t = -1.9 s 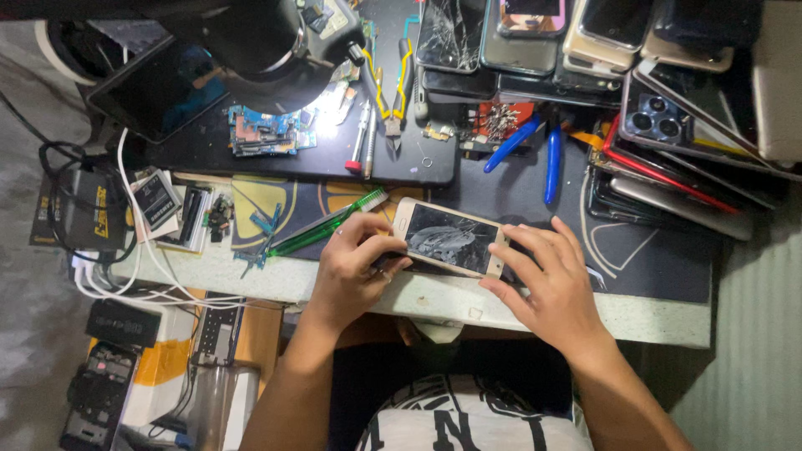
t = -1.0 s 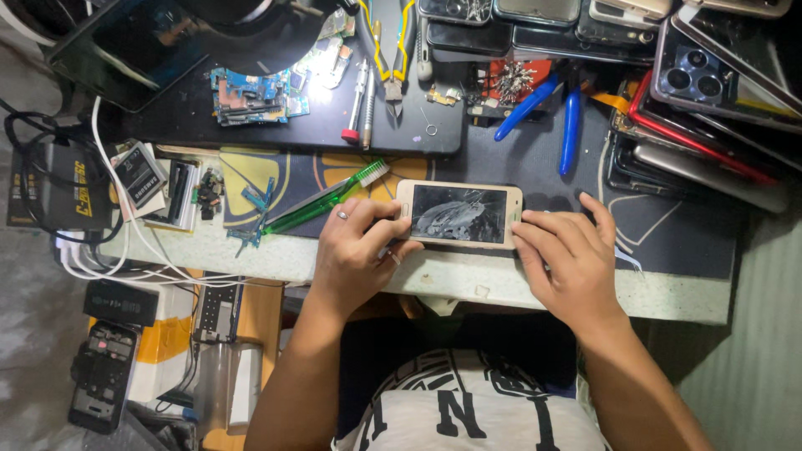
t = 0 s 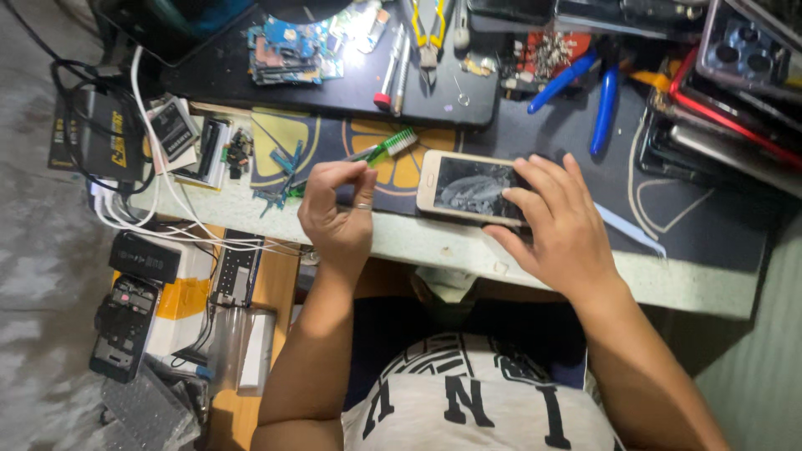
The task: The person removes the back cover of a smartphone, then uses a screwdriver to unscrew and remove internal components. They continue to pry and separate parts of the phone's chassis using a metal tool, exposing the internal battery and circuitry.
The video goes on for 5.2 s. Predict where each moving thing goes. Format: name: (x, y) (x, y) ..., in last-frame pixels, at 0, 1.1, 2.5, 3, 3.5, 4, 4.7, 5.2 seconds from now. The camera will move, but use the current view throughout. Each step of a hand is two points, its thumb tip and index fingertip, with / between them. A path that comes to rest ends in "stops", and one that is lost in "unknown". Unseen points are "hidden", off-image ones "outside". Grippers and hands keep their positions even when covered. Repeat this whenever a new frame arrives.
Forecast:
gold smartphone with cracked screen: (476, 189) (477, 193) (496, 172) (494, 178) (490, 180) (505, 173) (499, 157) (504, 161)
phone back cover: hidden hidden (495, 181) (492, 185) (497, 185) (502, 185) (487, 199) (478, 225)
metal pry tool: (353, 157) (342, 163) (369, 200) (396, 143) (496, 200) (422, 157) (432, 151) (449, 175)
left hand: (374, 170)/(361, 166) (331, 163)/(327, 166) (420, 186)/(421, 176) (429, 143)/(437, 152) (535, 200)/(523, 194) (479, 161)/(469, 162) (475, 153)/(465, 153) (485, 175)/(476, 165)
right hand: (489, 231)/(510, 191) (487, 234)/(508, 194) (520, 189)/(540, 168) (518, 193)/(536, 172) (515, 198)/(532, 171) (524, 193)/(530, 182) (520, 203)/(525, 203) (484, 259)/(493, 241)

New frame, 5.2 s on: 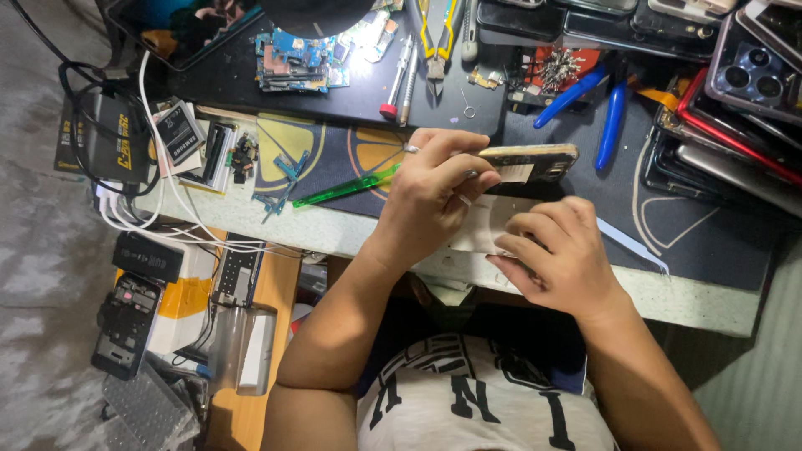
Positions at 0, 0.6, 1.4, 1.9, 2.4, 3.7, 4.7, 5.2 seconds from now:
gold smartphone with cracked screen: (516, 163) (517, 171) (522, 175) (519, 167) (506, 181) (477, 181) (494, 198) (494, 198)
phone back cover: (489, 225) (482, 224) (482, 224) (482, 224) (482, 224) (549, 251) (703, 193) (673, 212)
metal pry tool: (469, 174) (474, 190) (387, 204) (411, 170) (376, 171) (386, 176) (509, 249) (433, 216)
light blue tweezers: (632, 244) (632, 244) (632, 244) (632, 244) (632, 244) (632, 244) (632, 244) (585, 256)
left hand: (497, 176)/(489, 166) (500, 192)/(489, 179) (428, 192)/(440, 179) (452, 182)/(441, 150) (434, 185)/(428, 178) (419, 189)/(415, 181) (483, 224)/(485, 228) (595, 282)/(582, 268)
right hand: (492, 260)/(502, 243) (542, 200)/(587, 181) (562, 187)/(585, 179) (567, 194)/(585, 163) (556, 191)/(579, 148) (578, 293)/(595, 249) (702, 254)/(740, 223) (684, 261)/(718, 231)

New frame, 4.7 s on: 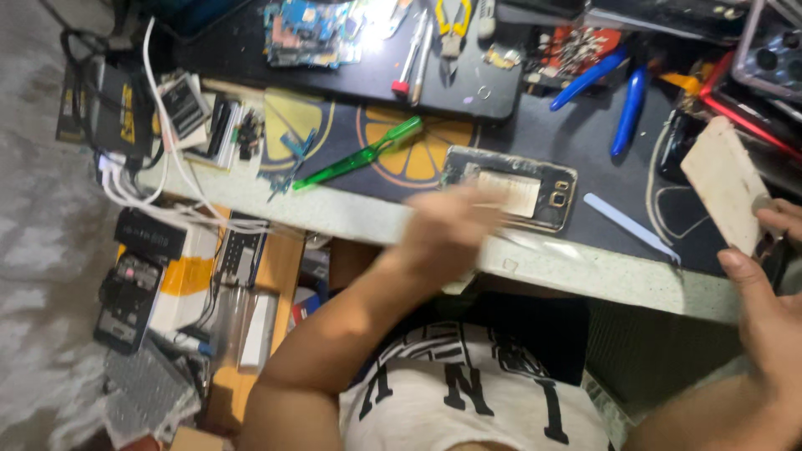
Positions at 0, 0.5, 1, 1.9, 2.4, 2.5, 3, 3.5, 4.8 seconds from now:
gold smartphone with cracked screen: (511, 190) (511, 190) (511, 190) (494, 186) (494, 190) (494, 189) (494, 191) stops
phone back cover: (731, 188) (694, 207) (653, 219) (665, 228) stops
metal pry tool: (520, 241) (441, 204) (370, 172) (380, 164) (386, 159) (353, 175) stops
light blue tweezers: (630, 225) (602, 251) (361, 150) (341, 142) stops
left hand: (494, 214)/(496, 219) (607, 277)/(594, 262) (340, 169)/(355, 133) (408, 167)/(410, 147) (364, 165)/(365, 147) (347, 158)/(349, 141) (249, 159)/(252, 139) (385, 99)/(386, 83) (430, 176)/(432, 147)
right hand: (722, 252)/(765, 220) (701, 257)/(739, 228) (663, 266)/(700, 233) (470, 225)/(494, 177) (472, 227)/(494, 182) stops

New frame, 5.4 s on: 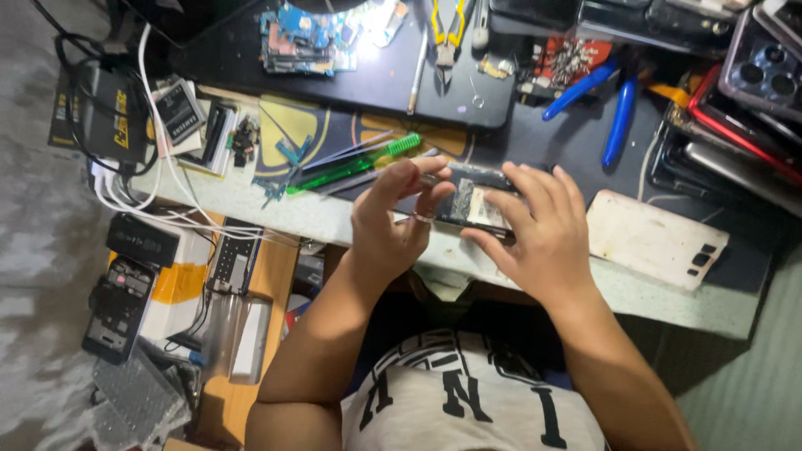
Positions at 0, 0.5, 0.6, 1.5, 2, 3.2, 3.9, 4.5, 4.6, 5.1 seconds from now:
red-capped screwdriver: (432, 177) (440, 155) (441, 156) (411, 154) (434, 160) hidden hidden hidden hidden hidden
left hand: (443, 186)/(409, 149) (450, 164)/(426, 134) (450, 163)/(426, 133) (434, 165)/(386, 134) (447, 170)/(423, 136) (455, 178)/(464, 155) (466, 159)/(454, 127) (446, 156)/(461, 126) (456, 149)/(456, 123) (445, 165)/(466, 133)

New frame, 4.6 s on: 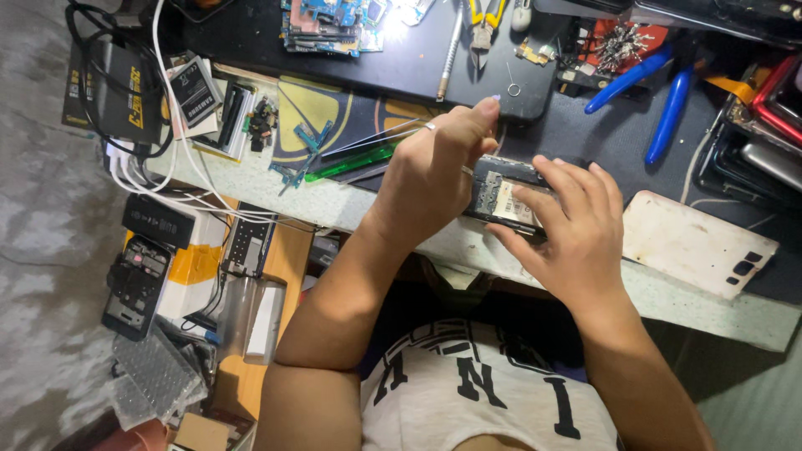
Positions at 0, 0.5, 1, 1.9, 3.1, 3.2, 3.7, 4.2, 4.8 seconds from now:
left hand: (487, 136)/(492, 106) (475, 153)/(505, 118) (475, 152)/(507, 117) (490, 150)/(508, 123) (502, 147)/(495, 117) (505, 148)/(490, 116) (480, 148)/(465, 131) (514, 155)/(491, 128) (521, 200)/(528, 182)

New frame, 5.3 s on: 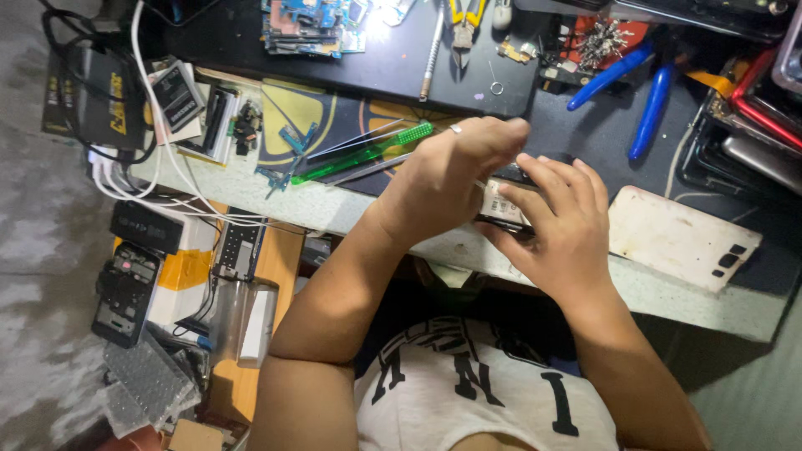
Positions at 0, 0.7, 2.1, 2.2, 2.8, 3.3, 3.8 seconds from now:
left hand: (501, 156)/(512, 125) (522, 152)/(525, 120) (512, 154)/(526, 125) (503, 153)/(525, 126) (508, 152)/(515, 116) stops

